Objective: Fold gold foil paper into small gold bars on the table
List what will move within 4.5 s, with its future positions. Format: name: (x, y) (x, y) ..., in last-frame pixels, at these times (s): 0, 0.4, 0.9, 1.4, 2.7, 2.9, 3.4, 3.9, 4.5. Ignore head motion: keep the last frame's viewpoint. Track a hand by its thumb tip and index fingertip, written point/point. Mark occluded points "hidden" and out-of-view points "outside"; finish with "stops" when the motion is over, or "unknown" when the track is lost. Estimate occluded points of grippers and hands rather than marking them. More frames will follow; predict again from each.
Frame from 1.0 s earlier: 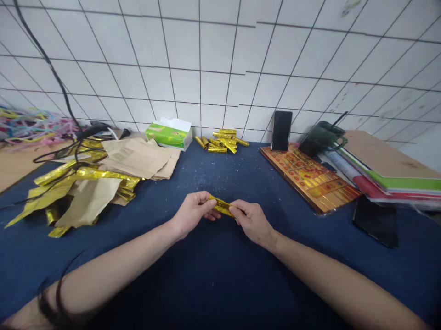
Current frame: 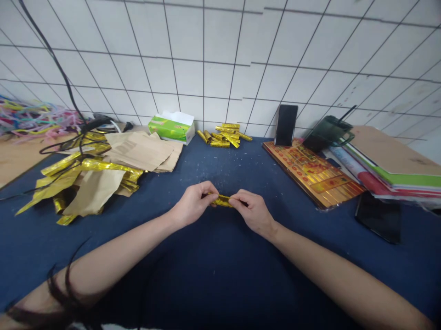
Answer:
left hand: (218, 195)/(218, 199) (214, 196)/(216, 198) (213, 205)/(212, 206) (212, 199)/(212, 198) (227, 229)/(225, 195) (227, 229)/(226, 195) (229, 240)/(224, 206) stops
right hand: (232, 199)/(228, 206) (231, 198)/(227, 196) (229, 204)/(229, 206) (228, 209)/(224, 201) (223, 237)/(224, 207) (223, 237)/(224, 206) (242, 204)/(233, 196) (231, 208)/(225, 197) (229, 212)/(230, 189)

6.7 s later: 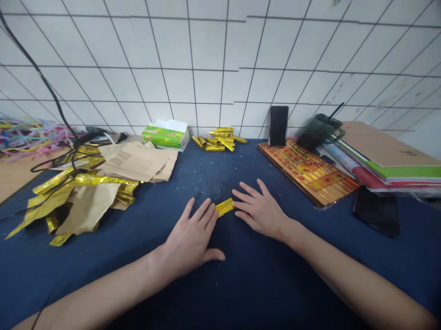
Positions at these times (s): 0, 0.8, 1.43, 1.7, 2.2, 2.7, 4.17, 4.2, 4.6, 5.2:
left hand: (226, 257)/(220, 214) (223, 263)/(221, 218) (221, 254)/(219, 216) (232, 256)/(224, 213) (223, 261)/(224, 216) (218, 261)/(218, 216) (219, 214)/(214, 209) (219, 211)/(213, 206) (217, 205)/(213, 204) (229, 209)/(224, 208)
right hand: (238, 212)/(231, 206) (227, 233)/(222, 208) (227, 235)/(224, 207) (226, 236)/(224, 207) (228, 236)/(223, 206) (226, 227)/(221, 200) (224, 219)/(224, 196) (224, 219)/(224, 196) (225, 216)/(224, 196) (231, 205)/(236, 214)

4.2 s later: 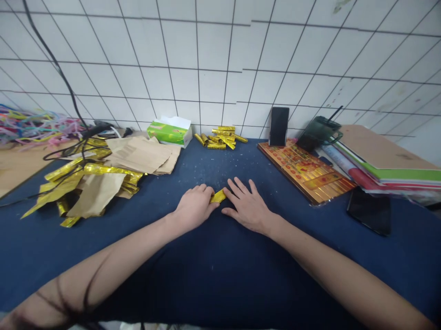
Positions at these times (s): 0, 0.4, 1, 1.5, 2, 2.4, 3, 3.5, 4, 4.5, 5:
folded gold foil strip: (218, 196) (218, 194) (225, 194) (225, 196) (225, 200) (226, 203) (226, 190) stops
left hand: (218, 202)/(212, 198) (216, 198)/(212, 196) (227, 200)/(223, 199) (227, 199)/(220, 209) (229, 204)/(224, 210) (230, 196)/(221, 209) (222, 183)/(217, 192) (218, 179)/(215, 188) stops
right hand: (222, 210)/(223, 190) (223, 207)/(223, 189) (230, 197)/(234, 206) (229, 195)/(233, 207) (228, 196)/(232, 207) (227, 193)/(236, 208) (237, 184)/(240, 200) (233, 188)/(234, 202) (229, 195)/(232, 206) (228, 196)/(229, 208) (228, 198)/(227, 205)

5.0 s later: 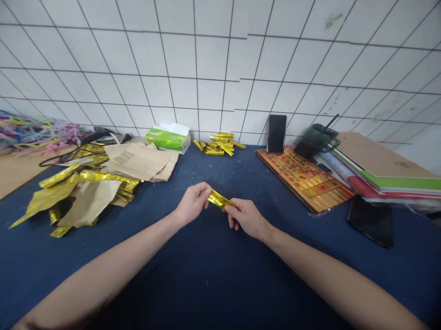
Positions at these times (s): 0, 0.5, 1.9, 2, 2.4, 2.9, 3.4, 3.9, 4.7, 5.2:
folded gold foil strip: (220, 201) (218, 206) (221, 189) (223, 188) (223, 194) (223, 208) (229, 207) (222, 199) (226, 215) (228, 208)
left hand: (213, 189)/(210, 198) (220, 196)/(214, 202) (221, 188)/(218, 194) (225, 188)/(221, 197) (226, 191)/(222, 198) (227, 199)/(220, 211) (227, 203)/(225, 211) (219, 189)/(214, 198) (225, 198)/(220, 205) (229, 198)/(222, 200)
right hand: (224, 207)/(224, 214) (222, 208)/(225, 218) (228, 198)/(227, 211) (228, 199)/(226, 210) (224, 202)/(227, 216) (231, 196)/(231, 207) (237, 191)/(235, 201) (231, 196)/(232, 209) (222, 207)/(228, 221) (228, 201)/(230, 215)

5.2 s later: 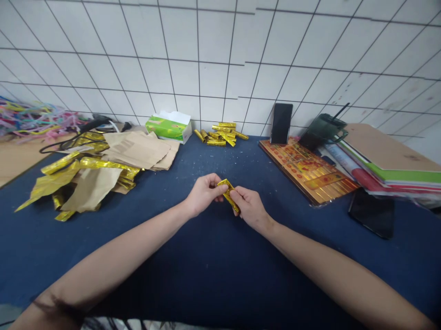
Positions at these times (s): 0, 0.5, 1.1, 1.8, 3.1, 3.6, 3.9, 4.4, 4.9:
folded gold foil strip: (229, 197) (230, 196) (235, 185) (227, 181) (227, 195) (234, 190) (229, 187) (229, 194) (226, 183)
left hand: (231, 187)/(223, 189) (224, 185)/(218, 189) (225, 179)/(220, 185) (217, 176)/(213, 183) (226, 189)/(220, 198) (228, 187)/(227, 197) (224, 185)/(222, 195) (229, 190)/(224, 198) (221, 174)/(215, 181)
right hand: (229, 190)/(231, 204) (228, 190)/(233, 202) (229, 188)/(229, 200) (236, 183)/(234, 201) (231, 191)/(238, 201) (226, 195)/(232, 210) (237, 185)/(236, 201) (233, 187)/(236, 198) (237, 182)/(238, 196)

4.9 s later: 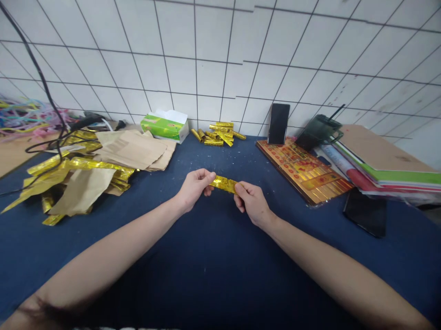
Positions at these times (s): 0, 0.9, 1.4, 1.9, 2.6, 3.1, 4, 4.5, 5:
left hand: (219, 175)/(213, 182) (221, 185)/(214, 192) (229, 187)/(223, 195) (222, 184)/(216, 189) (213, 180)/(216, 180) (209, 190)/(208, 191) (222, 211)/(222, 188) (219, 212)/(215, 189) (226, 230)/(221, 197)
right hand: (235, 183)/(236, 198) (236, 181)/(236, 194) (230, 186)/(230, 203) (237, 182)/(233, 188) (234, 186)/(227, 181) (226, 195)/(225, 188) (217, 218)/(216, 193) (223, 204)/(219, 188) (227, 199)/(221, 188)

